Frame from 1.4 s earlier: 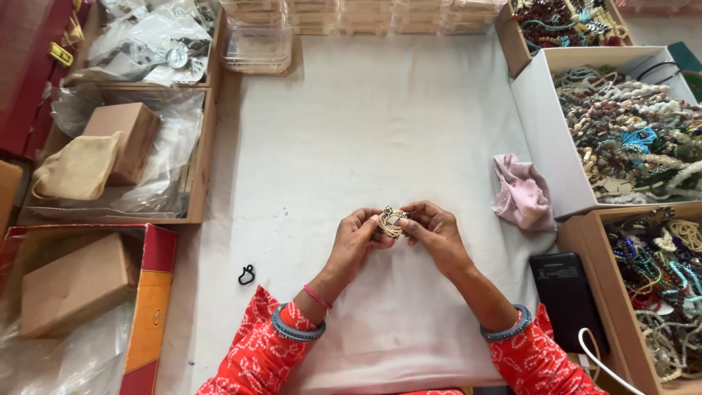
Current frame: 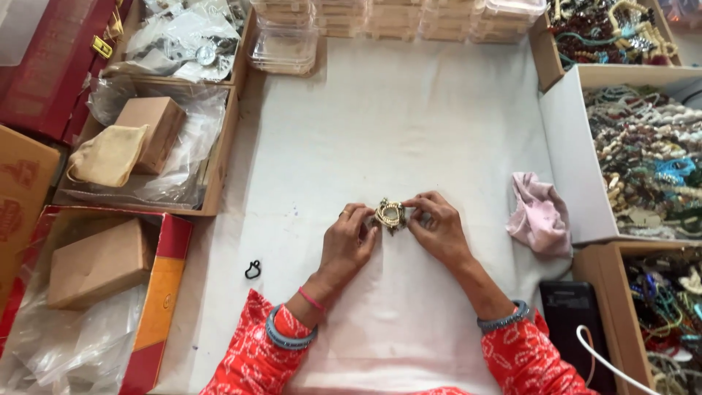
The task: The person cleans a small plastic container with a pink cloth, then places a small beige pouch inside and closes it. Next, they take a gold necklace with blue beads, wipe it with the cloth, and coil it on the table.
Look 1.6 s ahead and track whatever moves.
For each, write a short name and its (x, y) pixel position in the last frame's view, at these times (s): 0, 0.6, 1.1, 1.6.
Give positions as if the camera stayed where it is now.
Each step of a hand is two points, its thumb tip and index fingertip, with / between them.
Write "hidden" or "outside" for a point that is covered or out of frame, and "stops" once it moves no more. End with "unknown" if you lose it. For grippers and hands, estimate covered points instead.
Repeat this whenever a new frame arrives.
right hand: (412, 220)/(404, 204) (404, 220)/(405, 207) (401, 223)/(405, 210) (392, 217)/(396, 214)

